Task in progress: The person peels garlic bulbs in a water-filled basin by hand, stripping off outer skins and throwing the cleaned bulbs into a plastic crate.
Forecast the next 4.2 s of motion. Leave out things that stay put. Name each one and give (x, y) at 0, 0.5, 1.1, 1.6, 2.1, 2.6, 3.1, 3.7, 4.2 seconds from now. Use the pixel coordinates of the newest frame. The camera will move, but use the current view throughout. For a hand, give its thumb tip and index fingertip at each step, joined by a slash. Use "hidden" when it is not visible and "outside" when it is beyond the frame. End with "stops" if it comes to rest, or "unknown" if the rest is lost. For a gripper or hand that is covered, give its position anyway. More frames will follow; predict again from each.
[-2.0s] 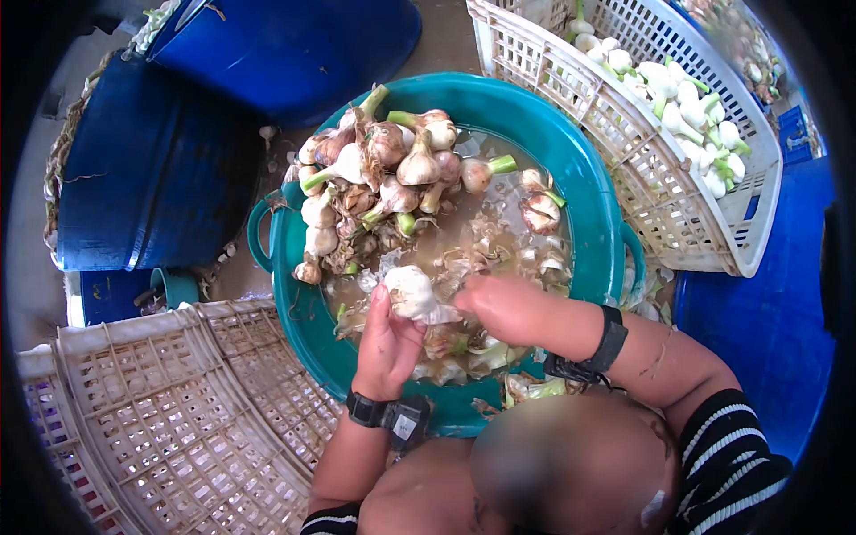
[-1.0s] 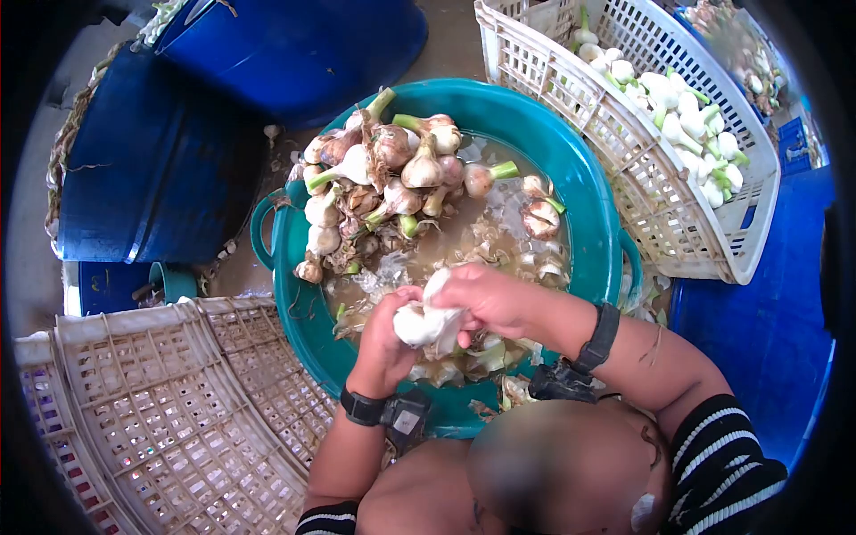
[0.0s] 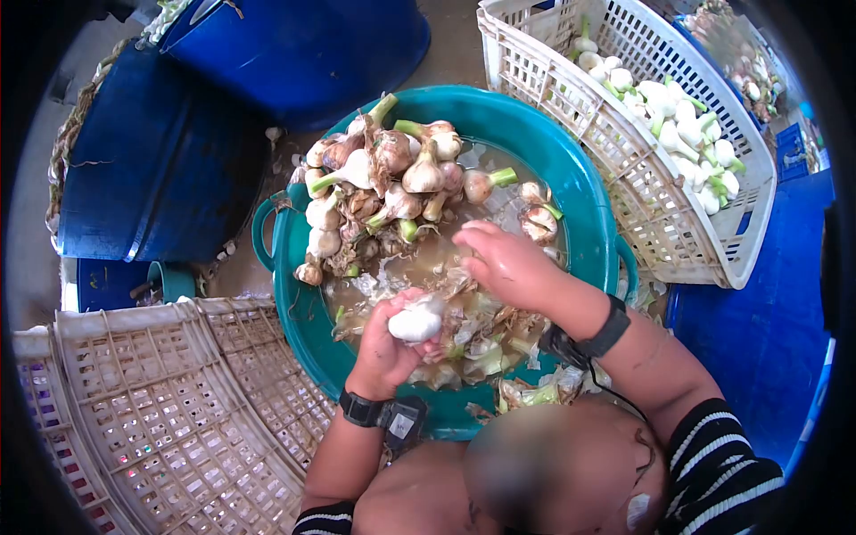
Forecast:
white garlic bulb: (415, 322) (416, 309) (447, 284) hidden hidden hidden hidden hidden hidden
small garlic bulb with green stem: (532, 193) (532, 193) (532, 193) (539, 242) (542, 288) (432, 297) (425, 322) (444, 299) (402, 292)
left hand: (391, 293)/(423, 289) (383, 278)/(422, 280) (373, 294)/(407, 255) (387, 276)/(397, 262) (417, 286)/(422, 278) (402, 275)/(431, 283) (401, 282)/(426, 304) (428, 308)/(438, 288) (383, 287)/(385, 285)
right hand: (464, 262)/(465, 250) (409, 333)/(437, 313) (461, 252)/(441, 269) (502, 197)/(502, 195) (529, 285)/(524, 272) (448, 301)/(442, 269) (447, 316)/(456, 309) (446, 276)/(443, 283) (442, 318)/(443, 304)

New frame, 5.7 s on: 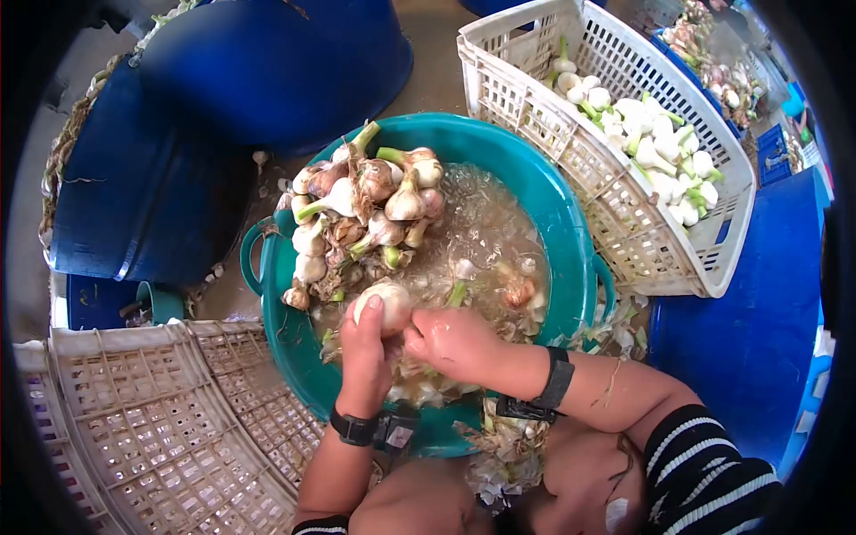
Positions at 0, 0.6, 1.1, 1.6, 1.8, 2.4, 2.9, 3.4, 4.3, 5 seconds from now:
garlic bulb with thick green stem: (384, 308) (401, 334) (395, 316) (346, 325) (535, 133) hidden hidden hidden hidden hidden
brown-skinned garlic bulb: (516, 289) (516, 289) (516, 289) (516, 289) (486, 303) (402, 337) (400, 327) (410, 327) (397, 312) (383, 318)
left hand: (371, 294)/(386, 289) (410, 352)/(399, 305) (368, 318)/(367, 299) (317, 299)/(351, 288) (238, 302)/(347, 192) (397, 298)/(402, 301) (395, 311)/(396, 289) (425, 336)/(412, 295) (358, 317)/(363, 306) (372, 331)/(367, 316)
right hand: (407, 332)/(425, 331) (422, 295)/(415, 301) (429, 316)/(405, 307) (473, 344)/(469, 324) (475, 266)/(484, 241) (423, 336)/(440, 334) (414, 319)/(421, 330) (420, 306)/(425, 310) (466, 235)/(451, 244) (426, 291)/(439, 295)

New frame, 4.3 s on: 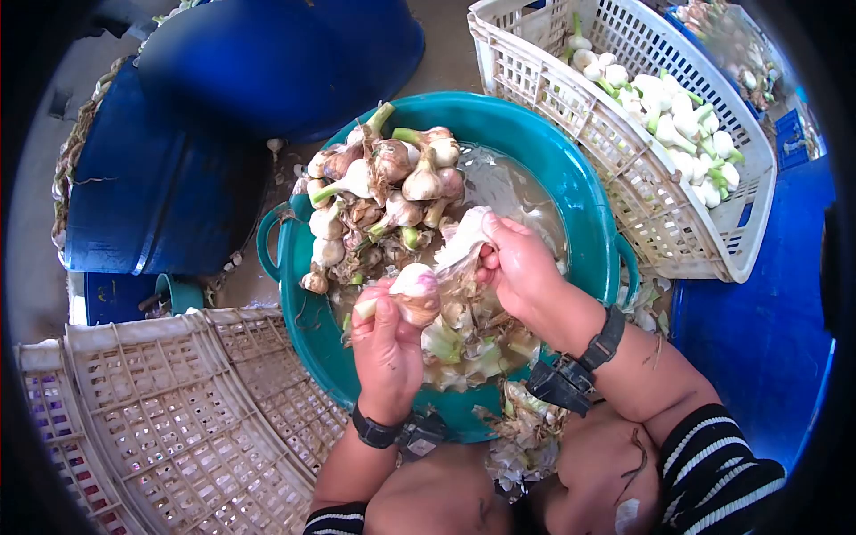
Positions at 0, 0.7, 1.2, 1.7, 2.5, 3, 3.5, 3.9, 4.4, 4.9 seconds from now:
brown-skinned garlic bulb: (415, 293) (400, 300) (390, 294) (402, 302) (384, 339) (384, 310) (392, 325) (491, 152) hidden hidden
left hand: (375, 300)/(380, 288) (390, 313)/(384, 298) (376, 304)/(382, 288) (355, 301)/(392, 280) (363, 295)/(384, 302) (368, 294)/(390, 287) (361, 298)/(382, 305) (244, 328)/(339, 212) (476, 364)/(478, 335) (392, 253)/(393, 252)
right hand: (485, 213)/(470, 222) (445, 272)/(459, 276) (421, 311)/(437, 314) (419, 306)/(427, 308) (428, 340)/(424, 330) (400, 324)/(412, 309) (410, 356)/(417, 344) (473, 304)/(478, 269) (512, 367)/(494, 358) (430, 183)/(434, 186)

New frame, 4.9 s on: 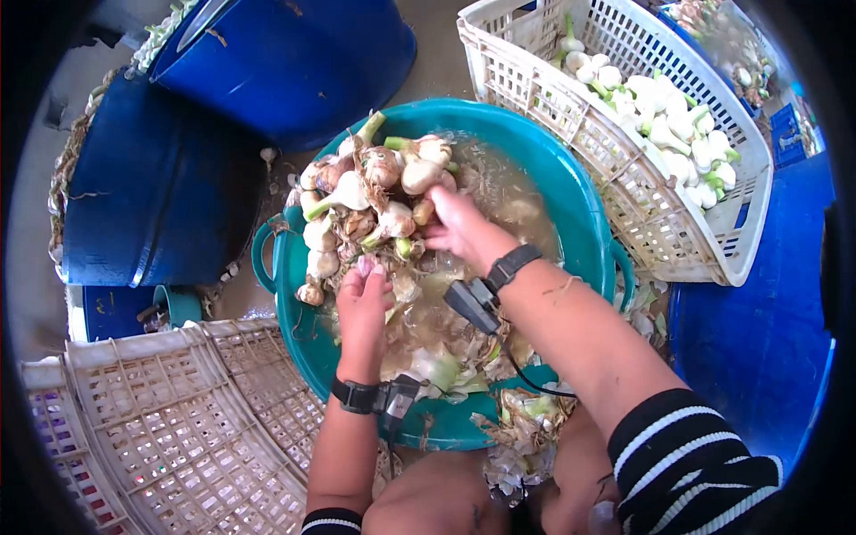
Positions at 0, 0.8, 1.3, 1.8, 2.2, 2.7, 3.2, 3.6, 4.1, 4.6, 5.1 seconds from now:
pale pink garlic bulb: (366, 270) (425, 310) (451, 295) (424, 327) (420, 318) (434, 327) (358, 309) (408, 300) (389, 316) (357, 326) (397, 320)
left hand: (385, 266)/(386, 264) (416, 287)/(421, 295) (440, 300)/(427, 273) (393, 289)/(419, 294) (431, 310)/(409, 277) (443, 333)/(433, 280) (345, 305)/(347, 288) (413, 319)/(398, 297) (351, 316)/(359, 294) (328, 306)/(357, 304) (351, 298)/(380, 303)
right hand: (422, 193)/(426, 195) (440, 315)/(454, 315) (440, 292)/(452, 300) (455, 329)/(457, 326) (448, 283)/(447, 303) (446, 281)/(443, 297) (506, 195)/(489, 203) (424, 296)/(435, 298) (442, 279)/(459, 294) (426, 275)/(449, 317) (415, 286)/(444, 315)

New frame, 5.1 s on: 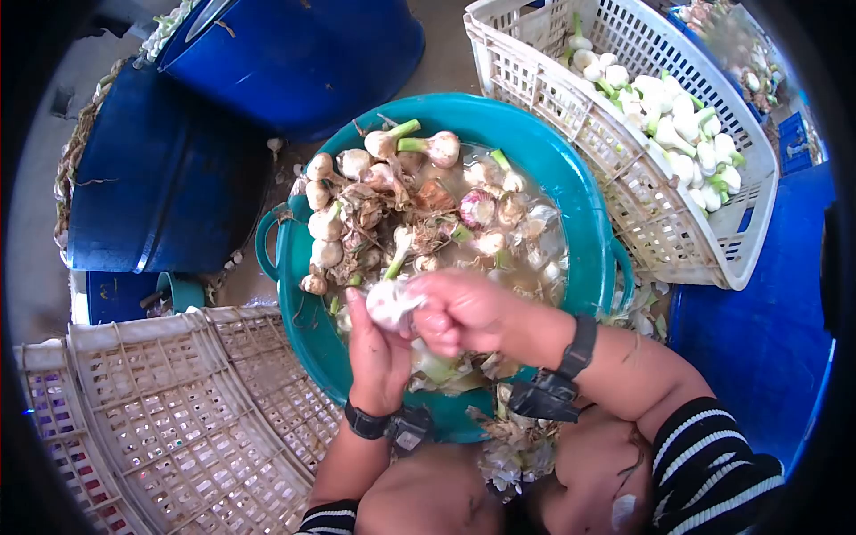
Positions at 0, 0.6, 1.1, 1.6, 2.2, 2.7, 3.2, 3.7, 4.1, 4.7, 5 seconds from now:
pale pink garlic bulb: (391, 305) (382, 313) (682, 30) (595, 51) stops
large white garlic bulb: (511, 210) (511, 210) (461, 251) (399, 301) (389, 301) (413, 319) (403, 295) (353, 302) (706, 76) hidden hidden
round garlic bulb with green stem: hidden hidden hidden (518, 213) (518, 213) (518, 213) (518, 213) (518, 213) (522, 215) (407, 295) (412, 300)
left hand: (352, 287)/(380, 292) (361, 303)/(379, 296) (435, 286)/(390, 234) (430, 310)/(388, 274) (402, 331)/(386, 264) (436, 332)/(408, 271) (336, 290)/(351, 288) (318, 293)/(343, 287) (417, 250)/(375, 190) (430, 301)/(387, 260) (426, 310)/(397, 264)
right hand: (413, 276)/(441, 305) (419, 297)/(429, 300) (481, 243)/(482, 234) (424, 302)/(427, 294) (448, 258)/(450, 241) (425, 282)/(423, 311) (435, 261)/(419, 278) (437, 323)/(443, 315) (511, 221)/(511, 214) (439, 287)/(452, 303) (438, 293)/(449, 297)

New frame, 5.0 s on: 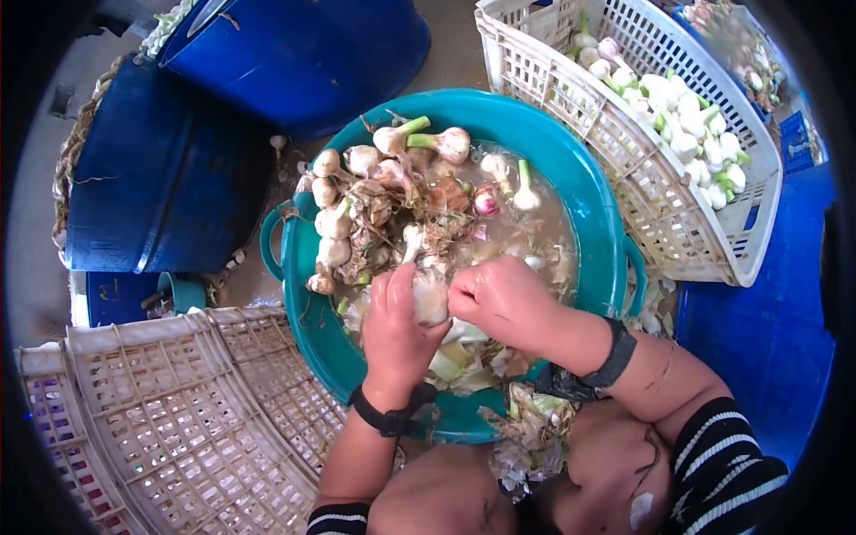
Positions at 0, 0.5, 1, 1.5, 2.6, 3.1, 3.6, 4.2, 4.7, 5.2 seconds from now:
round garlic bulb with green stem: (428, 298) (409, 296) (413, 306) (394, 274) hidden hidden hidden hidden hidden hidden
small white garlic bulb with long stem: (526, 197) (526, 197) (526, 197) (526, 197) (429, 295) (436, 299) (406, 278) (469, 144) hidden hidden
pinkish garlic bulb with green stem: (452, 144) (452, 144) (452, 144) (452, 144) (452, 144) (452, 144) (452, 144) (434, 204) (415, 266) (414, 283)
left hand: (440, 309)/(413, 262) (430, 313)/(401, 268) (401, 325)/(405, 264) (375, 281)/(381, 263) (394, 255)/(434, 254) (433, 282)/(429, 260) (387, 281)/(388, 261) (288, 324)/(370, 214) (390, 242)/(416, 247) (387, 260)/(417, 250)
right hand: (455, 291)/(465, 295) (448, 303)/(459, 302) (441, 287)/(440, 308) (445, 287)/(432, 290) (441, 247)/(444, 224) (449, 287)/(455, 310) (453, 272)/(436, 279) (486, 195)/(501, 187) (443, 277)/(455, 283) (434, 263)/(432, 288)

